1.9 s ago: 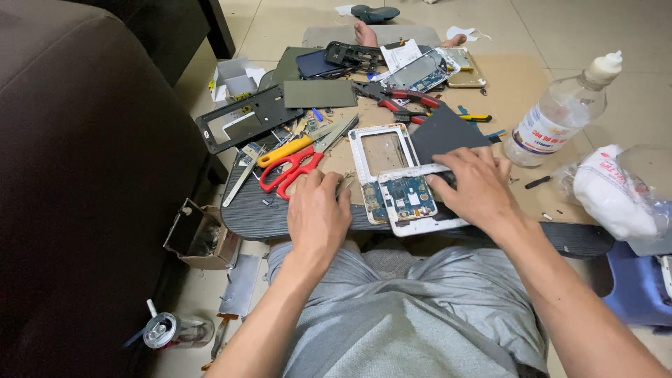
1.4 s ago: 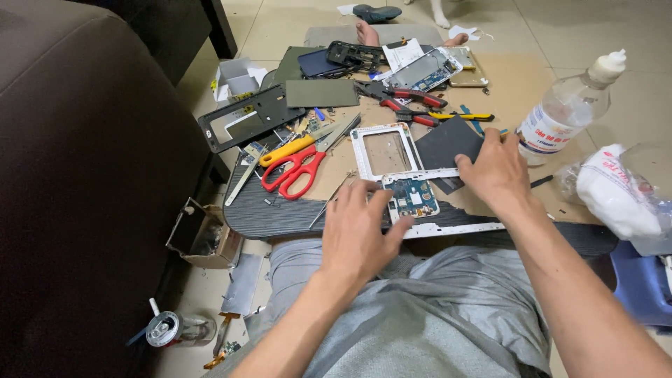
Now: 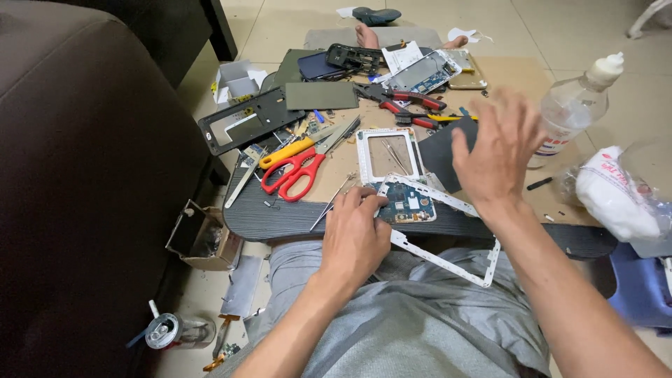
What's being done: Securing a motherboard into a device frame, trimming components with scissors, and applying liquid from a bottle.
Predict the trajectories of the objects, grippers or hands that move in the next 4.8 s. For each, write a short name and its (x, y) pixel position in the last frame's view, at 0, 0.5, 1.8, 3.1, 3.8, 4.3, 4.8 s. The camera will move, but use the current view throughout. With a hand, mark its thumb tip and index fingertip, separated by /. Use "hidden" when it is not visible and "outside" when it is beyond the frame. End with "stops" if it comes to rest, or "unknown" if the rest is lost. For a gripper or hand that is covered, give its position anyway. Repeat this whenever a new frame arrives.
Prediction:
white plastic device frame: (436, 231) (434, 233) (425, 250) (423, 220) (427, 228) stops
large dark gray sheet: (443, 152) (443, 152) (443, 152) (453, 148) (419, 164) (414, 192) (405, 160)
razor blade: (440, 178) (433, 180) (430, 158) (426, 176) stops
left hand: (377, 222)/(383, 203) (375, 227)/(386, 205) (372, 220)/(387, 207) (362, 201)/(368, 188) (371, 171)/(365, 178) (378, 188)/(378, 187) (393, 184)/(386, 195)
right hand: (459, 130)/(472, 104) (441, 184)/(450, 174) (440, 159)/(438, 160) (473, 139)/(490, 122) (441, 156)/(445, 154) (466, 132)/(443, 156) (431, 177)/(428, 187)

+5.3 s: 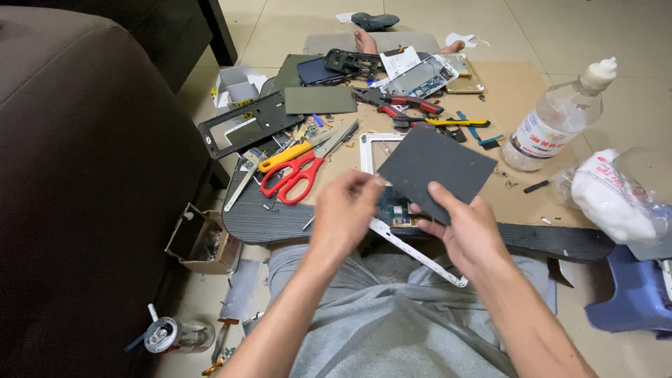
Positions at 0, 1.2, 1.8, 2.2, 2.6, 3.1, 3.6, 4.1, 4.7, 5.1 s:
large dark gray sheet: (437, 171) (455, 139) (453, 122) (445, 123) (444, 124) (444, 124) (434, 130) (426, 138) (448, 135) (473, 113)
red-handled scissors: (306, 164) (328, 176) (389, 177) (393, 176) (392, 178) (393, 175) (392, 172) (386, 173) (372, 166) (358, 155)
dark strip with yellow backing: hidden hidden hidden hidden hidden hidden hidden hidden (360, 163) (381, 160)
left hand: (375, 181)/(373, 184) (331, 193)/(314, 186) (400, 197)/(375, 201) (402, 198)/(380, 200) (396, 204)/(377, 201) (401, 203)/(381, 201) (399, 204)/(381, 201) (397, 200)/(379, 198) (389, 192)/(365, 188) (347, 188)/(334, 164)
right hand: (432, 182)/(432, 189) (450, 150)/(454, 158) (449, 133)/(455, 145) (441, 139)/(447, 149) (440, 140)/(448, 150) (437, 140)/(450, 151) (432, 149)/(437, 153) (427, 161)/(431, 165) (464, 115)/(442, 147) (467, 124)/(461, 140)

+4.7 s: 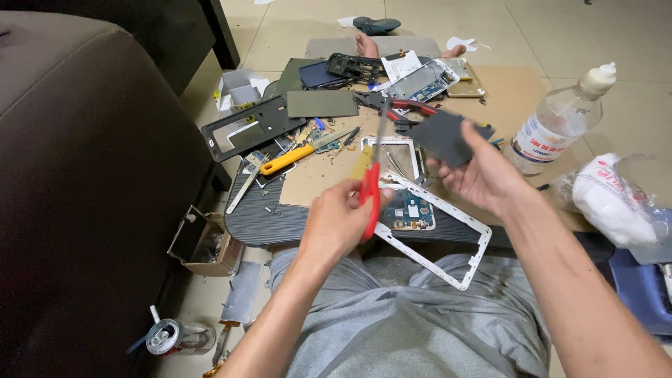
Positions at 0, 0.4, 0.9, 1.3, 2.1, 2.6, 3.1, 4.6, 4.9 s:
large dark gray sheet: (449, 138) (475, 117) stops
red-handled scissors: (374, 168) (359, 157) (412, 165) (397, 148) (415, 181) (376, 149) (397, 167) (362, 151) (342, 159)
dark strip with yellow backing: (361, 165) (382, 162) (404, 159) (420, 156) (428, 132) (454, 145) (438, 141) (446, 152) (426, 156)
left hand: (390, 194)/(366, 190) (348, 189)/(336, 165) (371, 195)/(382, 157) (375, 191)/(367, 159) (423, 211)/(401, 213) (380, 174)/(366, 171) (402, 198)/(386, 199) (367, 179)/(344, 170) (337, 183)/(321, 173)
right hand: (465, 117)/(443, 150) (467, 127)/(461, 143) (423, 152)/(408, 171) (433, 154)/(424, 147) (454, 144)/(450, 142) (468, 145)/(466, 145) (453, 137)/(448, 146) (450, 154)/(449, 155) (433, 158)/(428, 164)

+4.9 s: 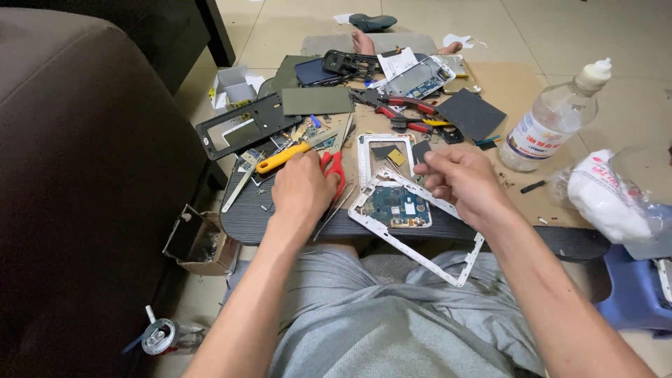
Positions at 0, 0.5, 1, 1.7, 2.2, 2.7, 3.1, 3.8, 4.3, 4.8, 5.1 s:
white plastic device frame: (418, 228) (418, 228) (416, 226) (394, 233) (363, 185) (359, 191) (358, 196) (356, 247) (429, 270) (405, 271) (409, 272)
dark strip with yellow backing: (422, 152) (381, 168) hidden hidden (400, 207) hidden hidden hidden (373, 200) (366, 219) (366, 220)
left hand: (333, 180)/(317, 170) (374, 174)/(371, 171) (349, 185)/(346, 192) (362, 195)/(361, 186) (402, 197)/(403, 196) (408, 201)/(408, 200) (402, 208)/(406, 211) (371, 203)/(369, 201) (372, 193)/(372, 191) (367, 211)/(364, 212) (369, 210)/(366, 213)
right hand: (429, 155)/(423, 161) (390, 177)/(385, 184) (373, 183)/(368, 178) (410, 183)/(409, 178) (427, 178)/(404, 172) (425, 188)/(411, 181) (423, 184)/(411, 183) (393, 188)/(378, 196) (425, 188)/(413, 189) (405, 206)/(427, 203) (431, 177)/(429, 179)

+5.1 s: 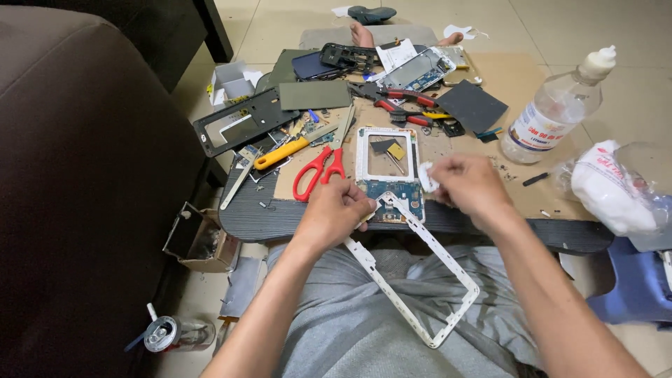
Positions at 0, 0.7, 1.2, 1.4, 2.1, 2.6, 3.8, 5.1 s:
white plastic device frame: (411, 269) (414, 266) (439, 227) stops
razor blade: (427, 176) (412, 132) hidden hidden hidden hidden hidden hidden
dark strip with yellow backing: (366, 216) (371, 215) (367, 200) (365, 191) (382, 219) hidden hidden hidden
left hand: (370, 207)/(367, 209) (372, 202)/(371, 204) (375, 194)/(371, 192) (368, 202)/(363, 191) (373, 230)/(376, 218) (374, 225)/(378, 227) (375, 218)/(379, 216) (374, 220)/(379, 219)
right hand: (432, 172)/(430, 174) (417, 129)/(423, 129) (404, 183)/(400, 182) (397, 183)/(394, 177) (395, 184)/(397, 183) stops

